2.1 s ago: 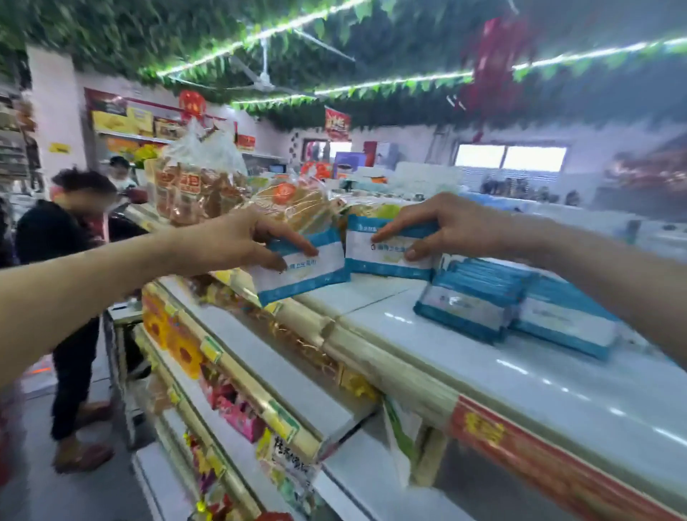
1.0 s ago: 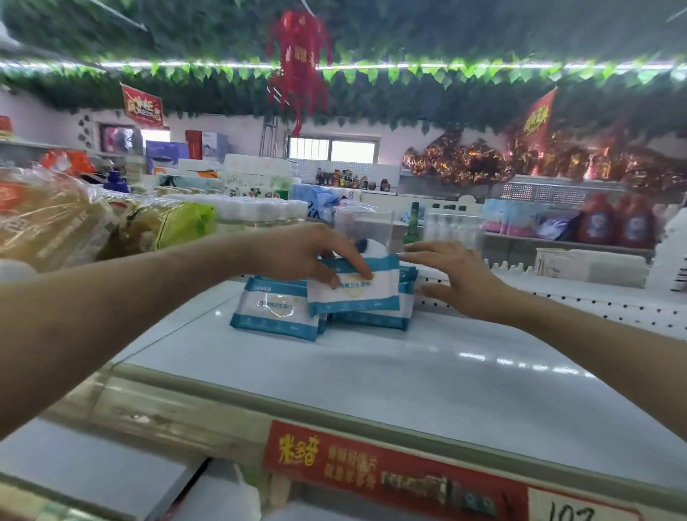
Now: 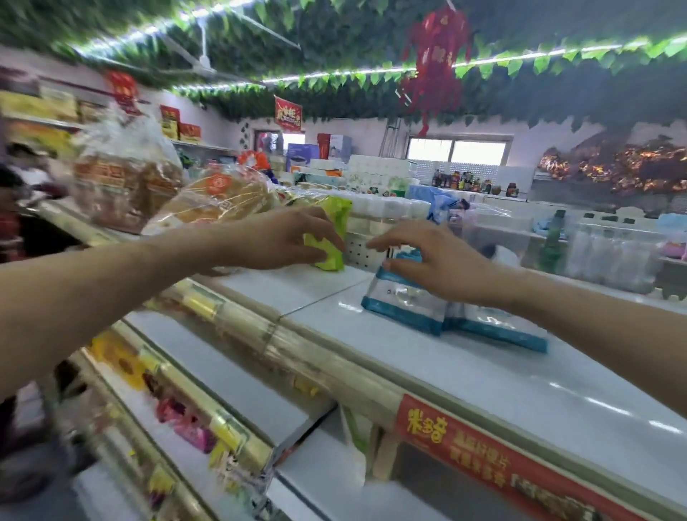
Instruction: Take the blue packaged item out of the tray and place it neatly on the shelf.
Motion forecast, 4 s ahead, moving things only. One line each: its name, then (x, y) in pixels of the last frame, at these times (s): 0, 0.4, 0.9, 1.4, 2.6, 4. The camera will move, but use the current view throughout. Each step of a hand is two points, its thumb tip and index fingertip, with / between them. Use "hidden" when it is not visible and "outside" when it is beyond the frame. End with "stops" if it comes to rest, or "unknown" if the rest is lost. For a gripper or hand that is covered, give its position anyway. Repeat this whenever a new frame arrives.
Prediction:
blue and white wipes pack: hidden hidden outside outside outside (405, 269)
blue and white wipes pack: hidden hidden outside outside (12, 489) (485, 316)
left hand: (326, 258)/(344, 253) (14, 374)/(48, 353) outside outside outside (391, 263)/(436, 258)
right hand: (383, 261)/(369, 246) (89, 366)/(79, 359) outside outside (43, 475)/outside (493, 314)/(462, 297)

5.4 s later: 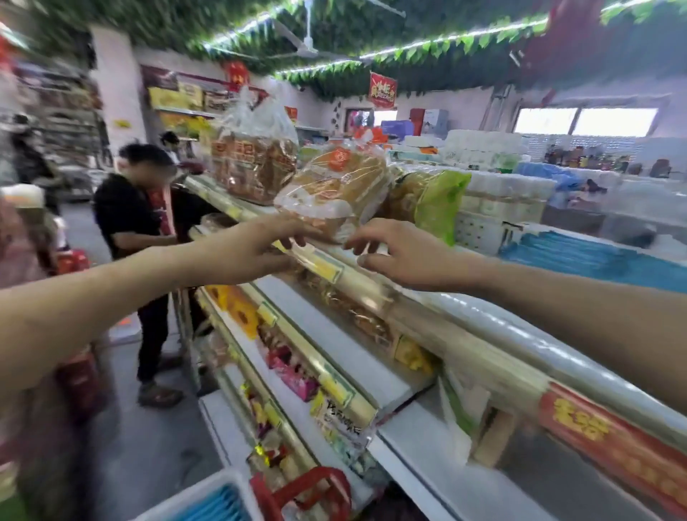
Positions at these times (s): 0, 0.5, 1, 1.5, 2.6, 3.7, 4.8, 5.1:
blue and white wipes pack: outside outside outside outside (437, 252) outside outside outside
blue and white wipes pack: outside outside outside outside (638, 309) (651, 325) stops
left hand: (299, 262)/(324, 237) outside/(107, 511) outside outside (413, 247)/(460, 241) (682, 221)/outside outside outside
right hand: (361, 257)/(349, 248) (198, 505)/(183, 515) outside outside (670, 322)/(597, 291) outside outside outside

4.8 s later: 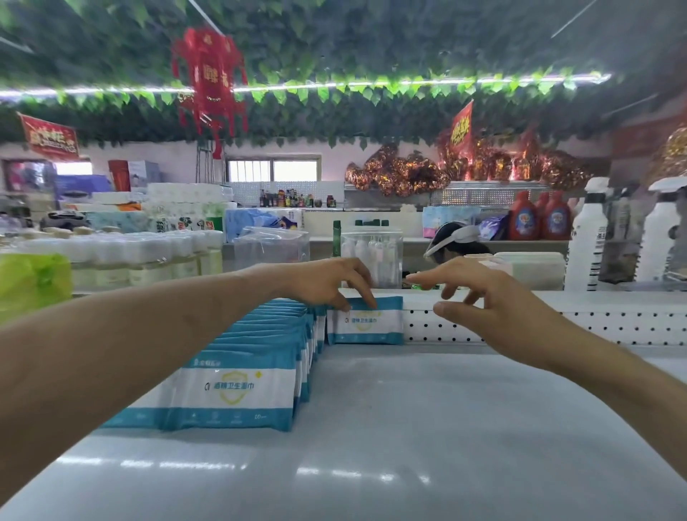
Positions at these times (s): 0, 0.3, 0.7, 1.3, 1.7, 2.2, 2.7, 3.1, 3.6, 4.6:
blue and white wipes pack: hidden hidden hidden hidden hidden hidden hidden hidden (78, 329) (346, 278)
blue and white wipes pack: hidden hidden hidden hidden hidden hidden hidden hidden (340, 304) (365, 325)
left hand: (347, 309)/(372, 305) (275, 281)/(299, 274) outside unknown
right hand: (436, 303)/(412, 278) (390, 313)/(361, 293) outside unknown

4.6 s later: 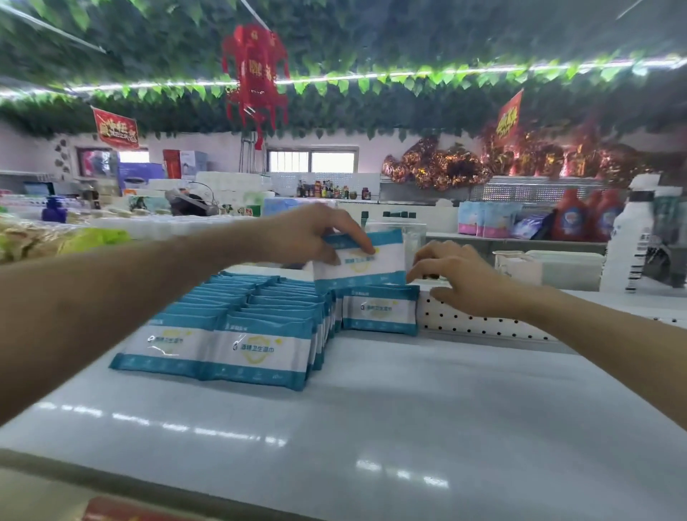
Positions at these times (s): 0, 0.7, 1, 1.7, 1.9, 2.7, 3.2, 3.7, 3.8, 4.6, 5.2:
blue and white wipes pack: (360, 260) (378, 311) (380, 311) (380, 311) (380, 311) (380, 311) (380, 311) (380, 311) (380, 311) (380, 311) hidden
blue and white wipes pack: hidden hidden hidden hidden hidden hidden hidden hidden hidden (141, 276) (217, 258)
blue and white wipes pack: outside outside outside outside outside outside outside outside outside (275, 273) (375, 315)
left hand: (336, 260)/(370, 249) (362, 301)/(384, 306) (314, 283)/(333, 281) outside unknown
right hand: (431, 295)/(405, 283) (478, 316)/(456, 311) (392, 294)/(372, 287) outside outside unknown

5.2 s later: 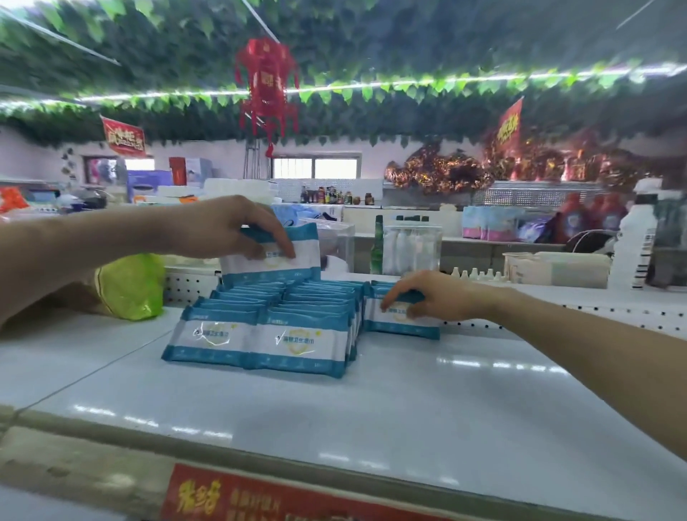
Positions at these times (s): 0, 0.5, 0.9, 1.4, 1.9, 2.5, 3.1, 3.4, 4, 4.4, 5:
blue and white wipes pack: (272, 256) (347, 248) (402, 294) (402, 315) (393, 319) stops
blue and white wipes pack: (401, 310) (401, 311) (400, 325) hidden hidden hidden hidden hidden hidden hidden hidden
blue and white wipes pack: outside outside outside outside outside outside outside outside outside outside (222, 282)
left hand: (263, 252)/(292, 252) (340, 249)/(367, 247) (392, 295)/(416, 297) (391, 307)/(412, 306) (210, 273)/(232, 268) unknown
right hand: (409, 315)/(386, 309) (428, 306)/(406, 295) (514, 312)/(492, 298) (496, 314)/(474, 303) (288, 286)/(265, 277) outside outside outside outside outside (247, 290)/(201, 279)

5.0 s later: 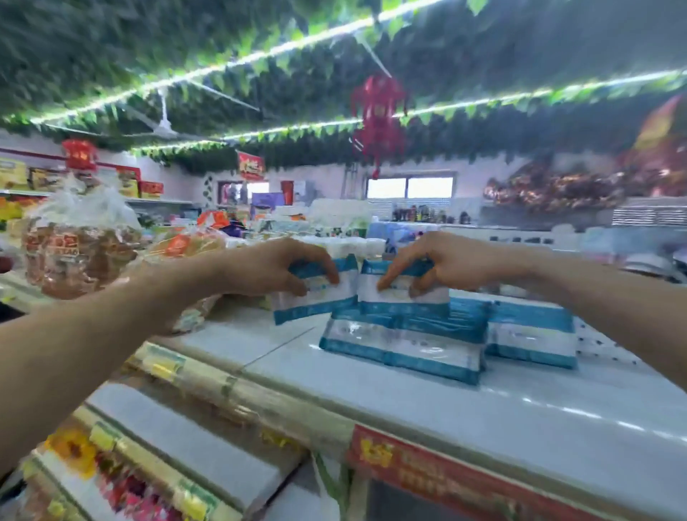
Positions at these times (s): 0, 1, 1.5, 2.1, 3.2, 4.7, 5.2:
blue and white wipes pack: (315, 290) (449, 277) (551, 302) (545, 344) hidden hidden hidden
blue and white wipes pack: (404, 288) (546, 338) (550, 345) hidden hidden hidden hidden
left hand: (305, 290)/(337, 278) (432, 277)/(465, 267) (535, 306)/(574, 300) (528, 341)/(564, 343) outside outside outside
right hand: (411, 297)/(380, 284) (542, 341)/(515, 324) (647, 316)/(617, 294) (660, 317)/(628, 301) outside outside outside

